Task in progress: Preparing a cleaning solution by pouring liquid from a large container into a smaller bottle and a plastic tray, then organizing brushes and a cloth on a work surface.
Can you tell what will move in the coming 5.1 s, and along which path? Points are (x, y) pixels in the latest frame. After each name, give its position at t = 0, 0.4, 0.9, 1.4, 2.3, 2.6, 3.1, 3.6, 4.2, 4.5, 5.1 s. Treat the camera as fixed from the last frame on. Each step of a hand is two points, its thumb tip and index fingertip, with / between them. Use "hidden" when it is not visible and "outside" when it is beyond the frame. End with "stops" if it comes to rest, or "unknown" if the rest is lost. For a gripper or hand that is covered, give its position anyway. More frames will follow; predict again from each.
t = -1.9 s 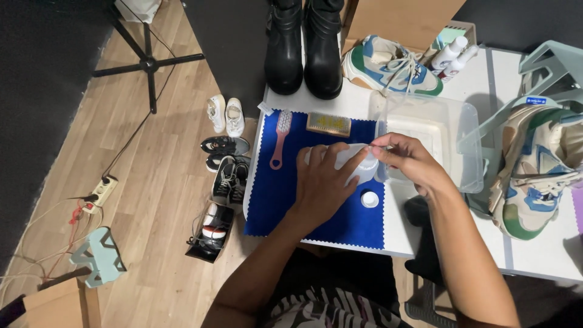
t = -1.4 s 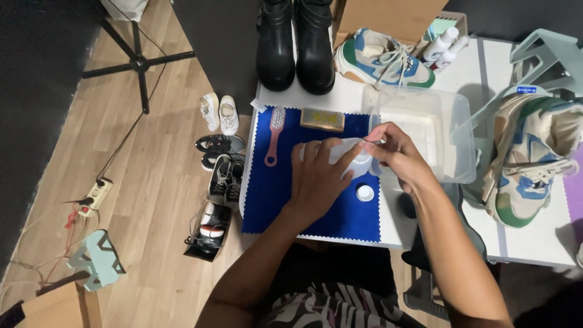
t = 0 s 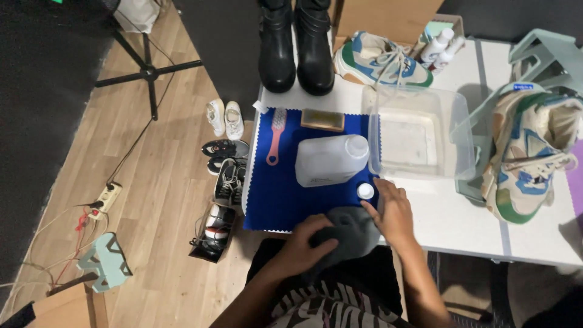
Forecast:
large translucent plastic jug: (330, 160) (330, 160) (337, 155) (338, 155) (338, 153) (339, 155) (319, 167) (326, 159) (328, 151) (327, 153) (315, 169)
white screw cap: (364, 190) (388, 171) (352, 146) (353, 147) (354, 142) stops
gray and yellow cloth: (346, 233) (309, 201) (322, 167) (324, 167) (325, 166) (326, 167) (313, 205) (321, 205) (337, 172) (328, 182) (338, 153)
left hand: (336, 240)/(337, 231) (307, 205)/(296, 202) (325, 172)/(322, 157) (324, 173)/(323, 158) (324, 170)/(323, 157) (324, 171)/(323, 160) (310, 211)/(300, 201) (305, 199)/(312, 185) (309, 156)/(306, 138) (308, 156)/(307, 141) (315, 166)/(299, 141)
right hand: (363, 203)/(374, 181) (379, 181)/(391, 164) (363, 150)/(354, 138) (353, 144)/(363, 131) (362, 149)/(362, 135) (351, 145)/(360, 133) (311, 157)/(300, 125) (323, 224)/(324, 197) (299, 190)/(319, 164) (329, 192)/(332, 190) (321, 138)/(313, 125)

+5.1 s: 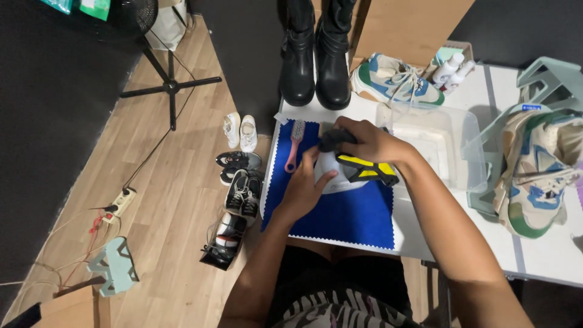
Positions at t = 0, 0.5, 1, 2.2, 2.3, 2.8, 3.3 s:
large translucent plastic jug: (335, 173) (332, 171) (342, 168) (342, 166) (341, 167) (348, 168) (348, 165)
gray and yellow cloth: (357, 159) (351, 135) (366, 151) (369, 157) (371, 152) (368, 200) (421, 220)
right hand: (341, 146)/(334, 134) (359, 102)/(354, 91) (364, 149)/(368, 141) (369, 153)/(371, 139) (372, 150)/(374, 138) (372, 210)/(367, 190) (403, 221)/(420, 205)

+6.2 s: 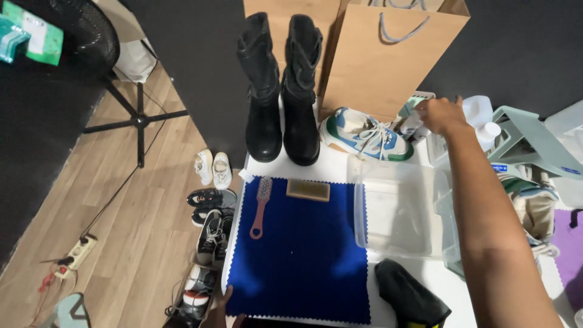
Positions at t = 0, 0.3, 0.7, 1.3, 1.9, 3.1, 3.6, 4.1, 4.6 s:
gray and yellow cloth: (410, 293) (410, 293) (410, 293) (410, 293) (410, 293) (406, 290) (356, 287) (336, 302) (437, 298)
small white flip-top bottle with purple label: (413, 122) (428, 118) (365, 225) (322, 293) (321, 290) (333, 286) (336, 318) (323, 298) (311, 280)
left hand: (242, 312)/(230, 287) (240, 302)/(227, 282) (348, 290)/(326, 237) (333, 311)/(322, 282) (331, 311)/(323, 278) (344, 307)/(340, 273) outside/(345, 301) (346, 327)/(343, 301) (325, 299)/(311, 264)
right hand: (424, 117)/(416, 112) (450, 111)/(449, 101) (394, 216)/(395, 198) (341, 282)/(334, 277) (363, 259)/(340, 253) (422, 297)/(412, 287) (370, 304)/(363, 287) (355, 326)/(343, 307) (453, 303)/(450, 305)

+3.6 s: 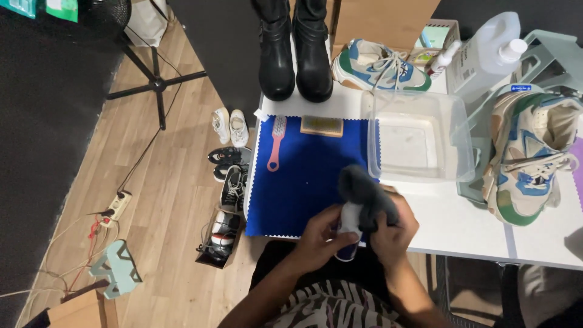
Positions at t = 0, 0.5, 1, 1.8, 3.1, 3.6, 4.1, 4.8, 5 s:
gray and yellow cloth: (367, 197) (348, 202) (448, 214) (446, 231) (409, 218) (374, 211) (425, 214) stops
small white flip-top bottle with purple label: (349, 230) (337, 213) (326, 197) (351, 209) (347, 200) (349, 216) (353, 205) (493, 204) (529, 159)
left hand: (356, 236)/(357, 211) (358, 231)/(355, 210) (339, 207)/(325, 180) (365, 220)/(358, 190) (359, 211)/(350, 185) (359, 225)/(358, 201) (363, 219)/(353, 191) (349, 264)/(355, 245) (310, 262)/(311, 262)
right hand: (380, 205)/(374, 195) (365, 218)/(354, 205) (463, 215)/(460, 219) (375, 193)/(379, 188) (411, 218)/(424, 217) (382, 223)/(386, 230) (413, 226)/(419, 214) (502, 198)/(492, 193) (547, 151)/(562, 149)

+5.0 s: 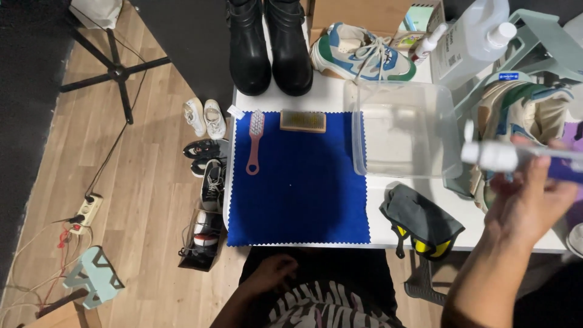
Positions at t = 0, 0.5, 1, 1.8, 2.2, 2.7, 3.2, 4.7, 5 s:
gray and yellow cloth: (422, 220) (422, 220) (422, 220) (422, 220) (422, 220) (422, 220) (422, 220) (417, 218) (370, 229)
small white flip-top bottle with purple label: (519, 159) (423, 90) (415, 86) (483, 126) (440, 109) (454, 112) (455, 130) (346, 216) (345, 237)
left hand: (297, 264)/(298, 263) (281, 242)/(293, 254) (281, 248)/(291, 253) (281, 245)/(292, 253) (280, 243)/(292, 255) (281, 246)/(291, 255) (279, 243)/(290, 254) (360, 234)/(344, 184) (354, 253)/(351, 211)
right hand: (539, 153)/(552, 149) (411, 87)/(428, 88) (404, 80)/(420, 84) (464, 119)/(485, 116) (428, 106)/(450, 102) (438, 109)/(461, 104) (438, 128)/(464, 122) (412, 225)/(414, 213) (383, 245)/(381, 227)

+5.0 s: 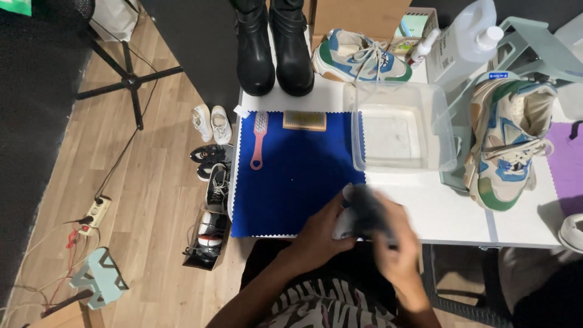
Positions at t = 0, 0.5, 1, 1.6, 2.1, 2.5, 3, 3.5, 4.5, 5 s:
gray and yellow cloth: (368, 214) (403, 213) (422, 213) (414, 212) stops
small white flip-top bottle with purple label: (344, 223) (299, 225) (306, 201) (380, 174) (424, 32) (408, 44) (406, 42) (408, 38) stops
beige, blue and green sneaker: (508, 144) (508, 144) (508, 144) (508, 144) (508, 144) (508, 144) (508, 144) (508, 144) (509, 126) (501, 144)
left hand: (352, 237)/(350, 198) (314, 221)/(304, 186) (321, 200)/(303, 168) (370, 201)/(354, 147) (301, 206)/(297, 185) (291, 208)/(288, 189) (292, 209)/(289, 191) (289, 212)/(288, 195) (308, 224)/(307, 205) (266, 232)/(254, 215)
right hand: (380, 229)/(378, 211) (408, 219)/(409, 212) (404, 211)/(418, 206) (396, 179)/(403, 155) (433, 25)/(439, 11) (411, 37)/(418, 25) (416, 32)/(412, 26) (362, 68)/(350, 60) (486, 141)/(547, 127) (494, 166)/(512, 164)

